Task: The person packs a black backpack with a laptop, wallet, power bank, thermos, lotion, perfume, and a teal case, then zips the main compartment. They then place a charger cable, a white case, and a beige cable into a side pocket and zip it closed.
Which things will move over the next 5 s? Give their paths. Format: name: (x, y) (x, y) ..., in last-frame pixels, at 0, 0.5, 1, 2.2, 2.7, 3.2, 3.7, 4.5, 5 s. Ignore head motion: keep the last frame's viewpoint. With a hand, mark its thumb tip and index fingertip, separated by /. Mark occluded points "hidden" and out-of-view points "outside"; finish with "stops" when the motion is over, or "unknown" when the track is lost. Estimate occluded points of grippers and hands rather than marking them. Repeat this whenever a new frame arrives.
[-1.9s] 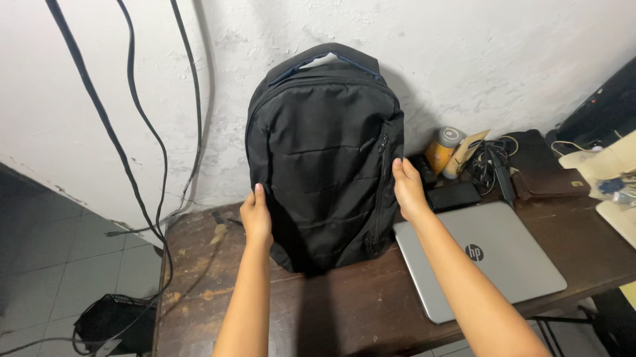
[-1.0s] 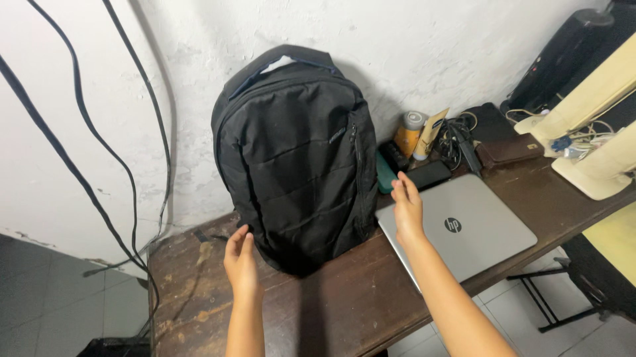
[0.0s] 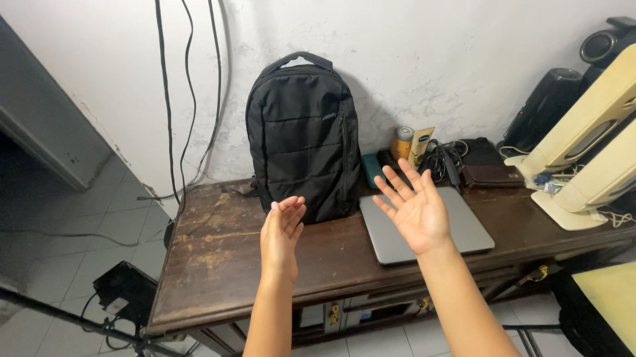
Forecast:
black backpack: (303, 142) (303, 142) (303, 142) (289, 133) (292, 131) (299, 137) stops
left hand: (273, 204)/(296, 199) (283, 202)/(321, 190) (263, 179)/(297, 172) (310, 118)/(319, 113) (336, 111)/(330, 112) (342, 111)/(334, 112) (344, 106)/(336, 108) (292, 112)/(289, 114) (241, 149)/(235, 152)
right hand: (429, 171)/(401, 163) (448, 162)/(408, 151) (403, 142)/(375, 135) (334, 124)/(337, 128) (336, 131)/(335, 130) (349, 185)/(350, 187) (349, 205)/(349, 205) (346, 166)/(348, 165) (243, 141)/(237, 136)

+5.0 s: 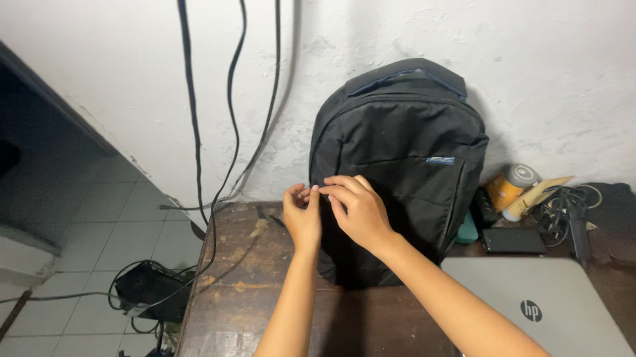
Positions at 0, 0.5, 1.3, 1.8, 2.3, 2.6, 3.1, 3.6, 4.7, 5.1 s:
black backpack: (396, 174) (409, 173) (417, 161) (420, 164) (405, 178) (403, 184) (397, 194) (390, 197) (384, 191) (382, 191)
left hand: (315, 187)/(304, 186) (358, 233)/(339, 208) (310, 236)/(301, 220) (320, 224)/(316, 217) (320, 198)/(300, 177) (322, 163)/(317, 162) (350, 146)/(327, 118) (381, 106)/(377, 100) (489, 122)/(486, 124) (481, 119)/(478, 124)
right hand: (331, 196)/(324, 187) (342, 198)/(338, 185) (314, 222)/(312, 215) (311, 218)/(306, 213) (308, 154)/(304, 149) (330, 133)/(329, 123) (387, 91)/(392, 80) (509, 115)/(518, 109) (520, 153)/(525, 150) (494, 204)/(498, 203)

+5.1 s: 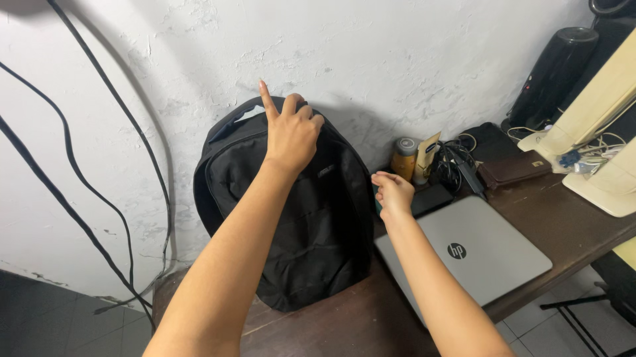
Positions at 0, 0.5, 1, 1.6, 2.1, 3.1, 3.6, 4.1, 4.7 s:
black backpack: (293, 206) (292, 197) (290, 203) (299, 216) (302, 219) (290, 261) (270, 307) (266, 318) (271, 311)
left hand: (310, 123)/(312, 127) (319, 125)/(321, 127) (352, 202)/(346, 187) (396, 311)/(369, 283) (254, 248)/(226, 256) (202, 248)/(195, 253) (226, 247)/(220, 247) (239, 258)/(231, 244) (318, 285)/(306, 255)
right hand: (375, 176)/(378, 174) (383, 211)/(384, 209) (376, 192)/(375, 183) (352, 205)/(353, 179) (348, 204)/(352, 178) (334, 293)/(337, 292) (306, 349)/outside outside (326, 285)/(325, 267)

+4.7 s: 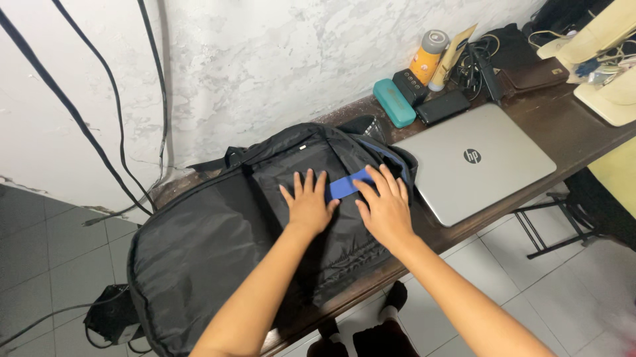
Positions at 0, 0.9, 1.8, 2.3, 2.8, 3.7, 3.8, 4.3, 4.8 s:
black backpack: (278, 228) (278, 228) (283, 242) (274, 243) (274, 237) (363, 158) stops
silver HP laptop: (473, 158) (473, 158) (473, 158) (473, 158) (473, 158) (473, 158) (473, 158) (466, 159) (461, 165)
left hand: (337, 203)/(323, 173) (343, 206)/(332, 185) (345, 233)/(313, 207) (354, 228)/(311, 206) (352, 224)/(315, 202) (464, 174)/(434, 156) (461, 174)/(428, 157) (444, 176)/(420, 166) (437, 175)/(409, 173)
right hand: (356, 202)/(356, 183) (372, 191)/(370, 170) (331, 216)/(321, 204) (368, 170)/(366, 162) (401, 164)/(401, 158) (519, 122)/(515, 120) (521, 120)/(517, 119) (523, 129)/(520, 127) (512, 126)/(512, 137)

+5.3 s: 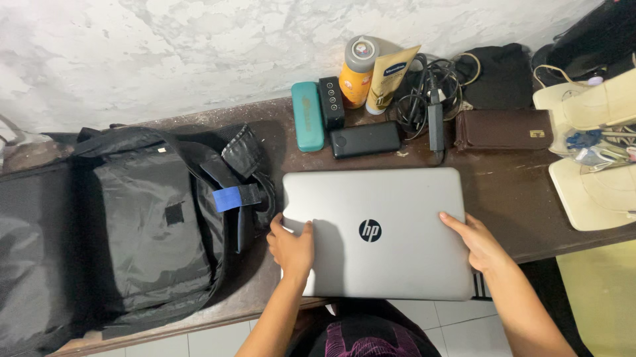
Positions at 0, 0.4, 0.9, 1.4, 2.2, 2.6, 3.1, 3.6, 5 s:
black backpack: (104, 233) (104, 233) (104, 233) (104, 233) outside outside outside outside (4, 291)
silver HP laptop: (371, 232) (398, 231) (354, 214) (306, 231) (265, 238) (232, 233) (229, 233) (168, 251) (125, 240)
left hand: (311, 223)/(276, 215) (325, 213)/(286, 196) (254, 194)/(224, 175) (182, 226)/(185, 209) (136, 244)/(131, 231) (126, 270)/(120, 256) (145, 293)/(136, 265) (125, 292)/(113, 276) (118, 299)/(108, 285)
right hand: (441, 214)/(441, 215) (496, 238)/(480, 233) (463, 223)/(444, 223) (408, 235)/(396, 236) (349, 220)/(348, 208) (308, 209)/(305, 201) (305, 224)/(301, 218) (210, 237)/(214, 229) (165, 250)/(193, 202)

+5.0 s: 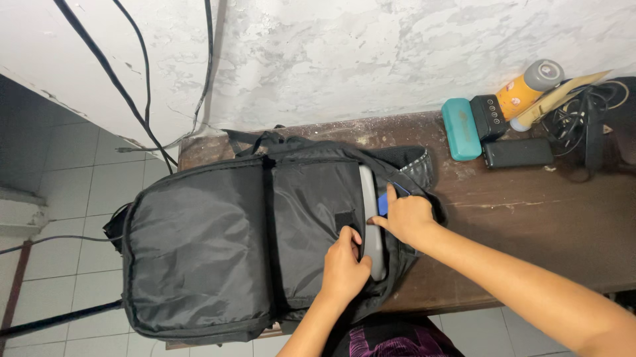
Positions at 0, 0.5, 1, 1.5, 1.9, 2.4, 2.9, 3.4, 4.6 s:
black backpack: (273, 240) (272, 231) (273, 233) (272, 239) (268, 238) (266, 235) (268, 227) (268, 227) (279, 220)
left hand: (363, 257)/(356, 244) (382, 244)/(372, 235) (373, 234)/(372, 229) (341, 222)/(348, 219) (338, 220)/(332, 212) (341, 220)/(337, 204) (351, 235)/(336, 204) (309, 218)/(297, 188) (318, 174)/(294, 137)
right hand: (371, 224)/(394, 183) (421, 203)/(432, 181) (406, 215)/(410, 203) (351, 224)/(358, 211) (342, 243)/(344, 219) (347, 244)/(348, 217) (384, 257)/(393, 232) (367, 300)/(405, 285) (307, 266)/(324, 272)

